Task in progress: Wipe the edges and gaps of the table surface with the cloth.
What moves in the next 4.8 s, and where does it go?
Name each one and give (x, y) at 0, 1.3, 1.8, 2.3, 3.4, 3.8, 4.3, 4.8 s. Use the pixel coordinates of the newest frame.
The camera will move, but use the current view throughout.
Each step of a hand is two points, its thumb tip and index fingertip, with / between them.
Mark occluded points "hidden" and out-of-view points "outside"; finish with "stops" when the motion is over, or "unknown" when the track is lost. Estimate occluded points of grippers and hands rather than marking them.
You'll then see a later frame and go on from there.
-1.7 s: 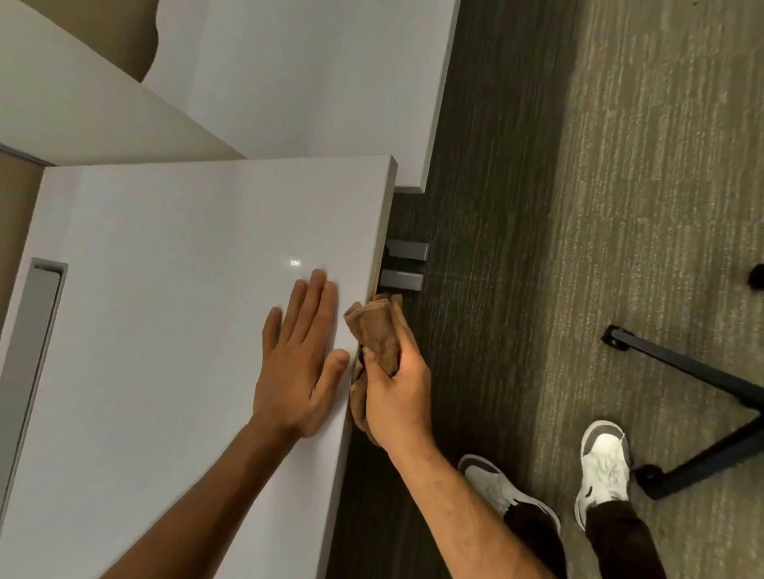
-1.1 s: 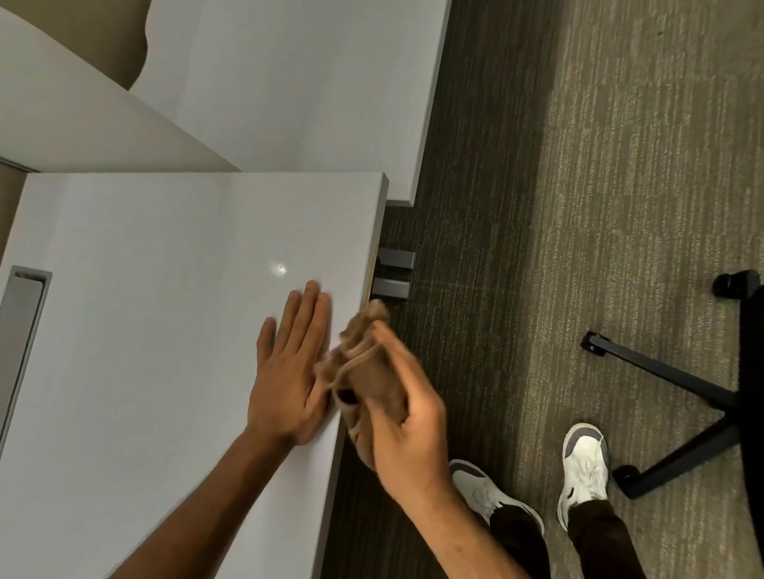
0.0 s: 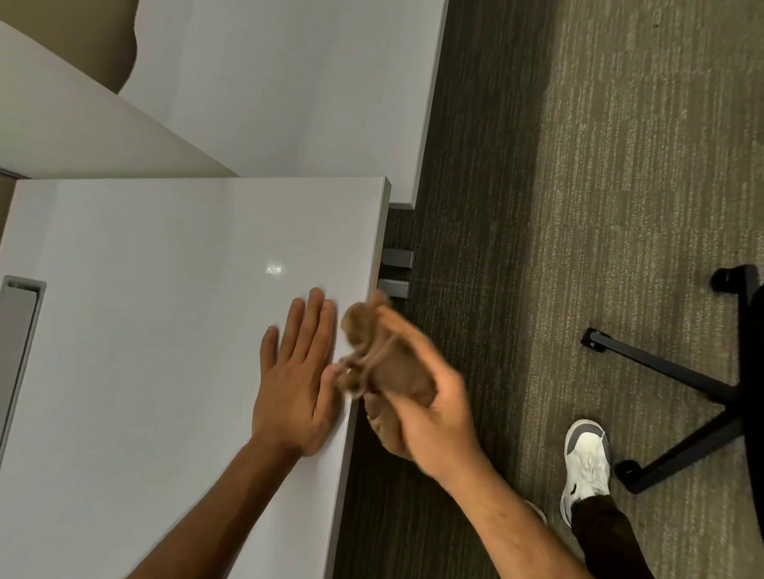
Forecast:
brown cloth: (386, 365) (386, 324) (354, 382) (374, 299) (376, 267) (377, 345) (372, 278) (321, 107)
left hand: (336, 358)/(325, 303) (336, 356)/(327, 302) (350, 365)/(329, 303) (337, 355)/(327, 303) (338, 356)/(326, 302) (340, 352)/(329, 301) (338, 356)/(326, 304) (279, 233)/(258, 214)
right hand: (387, 366)/(399, 314) (374, 333)/(385, 287) (351, 412)/(357, 350) (360, 310)/(381, 250) (357, 278)/(367, 239) (361, 354)/(359, 311) (351, 265)/(340, 234) (300, 113)/(289, 93)

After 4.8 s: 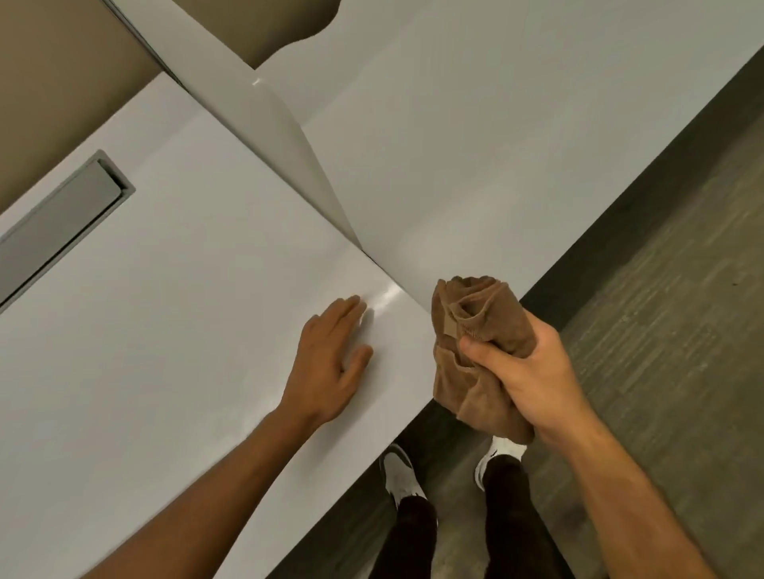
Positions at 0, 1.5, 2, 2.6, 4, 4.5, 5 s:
brown cloth: (480, 346) (419, 298) (436, 271) (426, 302) (460, 331) (434, 296) (443, 297)
left hand: (367, 340)/(357, 300) (388, 299)/(349, 266) (392, 298)/(349, 267) (392, 298)/(350, 267) (389, 302)/(349, 266) stops
right hand: (462, 339)/(463, 308) (422, 303)/(394, 275) (425, 276)/(411, 245) (427, 308)/(402, 280) (457, 338)/(444, 318) (437, 308)/(430, 286) (440, 296)/(431, 284)

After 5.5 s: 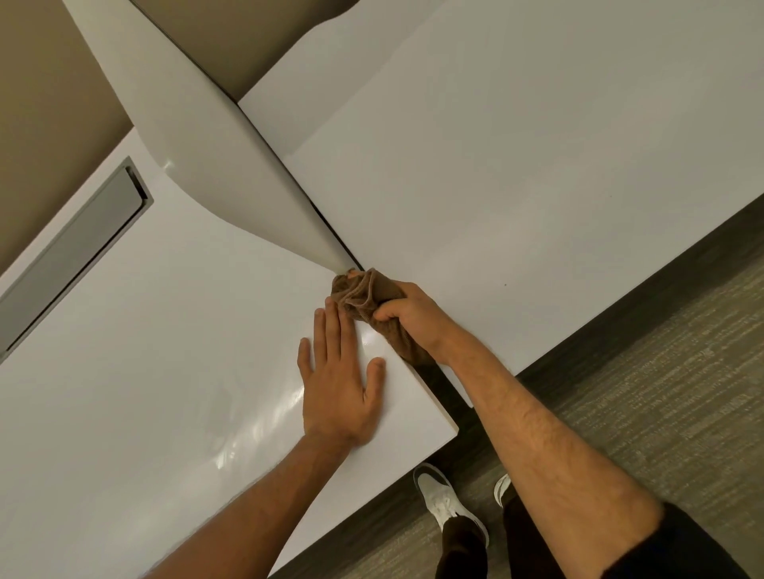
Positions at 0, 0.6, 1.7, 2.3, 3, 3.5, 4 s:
brown cloth: (374, 303) (411, 341) (391, 315) (425, 357) (442, 396) (462, 437) (358, 523)
right hand: (377, 312)/(354, 294) (416, 349)/(396, 341) (394, 325)/(377, 311) (432, 366)/(412, 353) (451, 412)/(439, 386) (457, 440)/(457, 421) (348, 529)/(363, 494)

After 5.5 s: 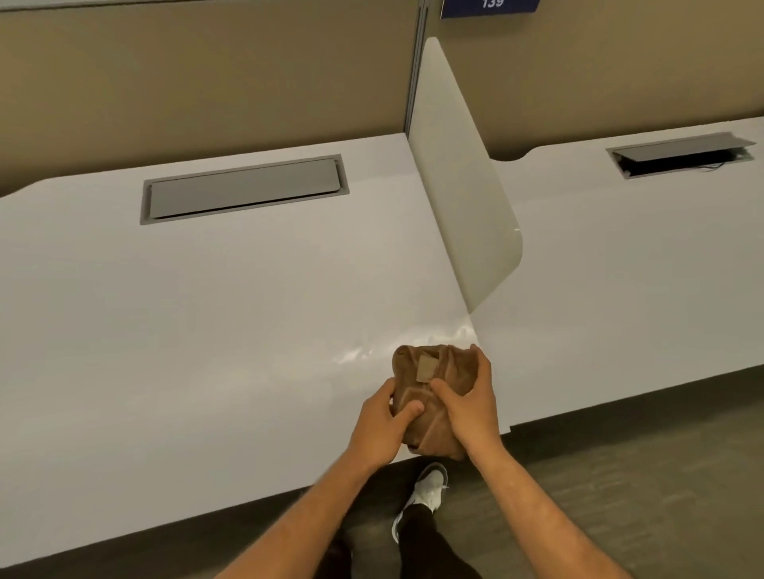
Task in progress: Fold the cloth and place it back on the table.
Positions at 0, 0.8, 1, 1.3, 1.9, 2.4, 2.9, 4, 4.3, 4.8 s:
brown cloth: (432, 396) (396, 318) (339, 336) (328, 397) (415, 393) (361, 327) (294, 286) (245, 245) (237, 219) (287, 219)
left hand: (421, 403)/(417, 382) (314, 393)/(295, 355) (310, 390)/(295, 354) (293, 378)/(286, 351) (320, 413)/(318, 385) (372, 320)/(369, 302) (181, 261)/(225, 257) (124, 145)/(165, 148) (147, 107)/(190, 114) (171, 140)/(201, 156)
right hand: (433, 380)/(469, 346) (365, 343)/(387, 315) (317, 373)/(327, 337) (315, 440)/(308, 404) (421, 379)/(411, 372) (401, 285)/(361, 303) (411, 233)/(377, 233) (321, 158)/(317, 152) (286, 226)/(290, 244) (317, 158)/(303, 151)

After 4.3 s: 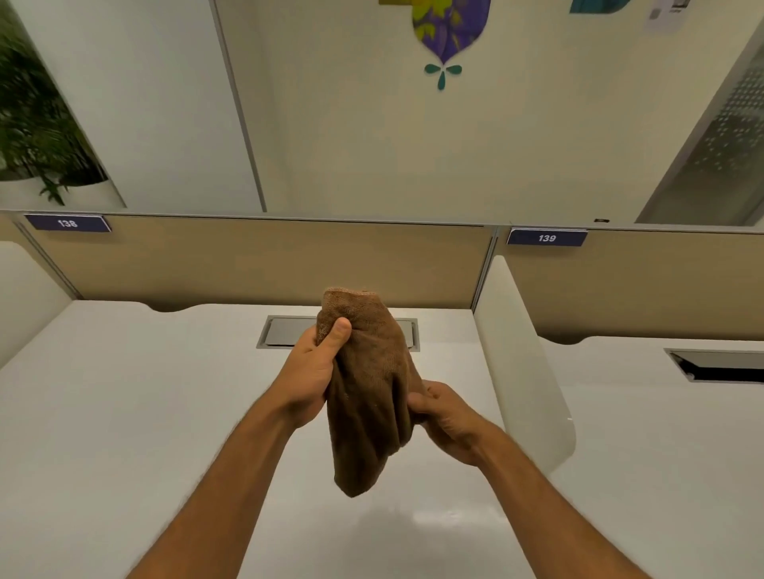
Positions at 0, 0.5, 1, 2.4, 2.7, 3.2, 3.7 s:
brown cloth: (368, 382) (395, 386) (427, 415) (416, 362) (420, 375) (423, 401) (446, 409)
left hand: (348, 320)/(360, 319) (342, 329)/(350, 335) (388, 404)/(385, 375) (393, 336)/(396, 338) (392, 363)/(407, 346) (400, 399)/(402, 389) (431, 409)/(426, 399)
right hand: (398, 393)/(389, 400) (424, 351)/(416, 345) (437, 379)/(433, 370) (434, 336)/(443, 344) (427, 356)/(449, 337) (461, 397)/(463, 382) (478, 412)/(473, 399)

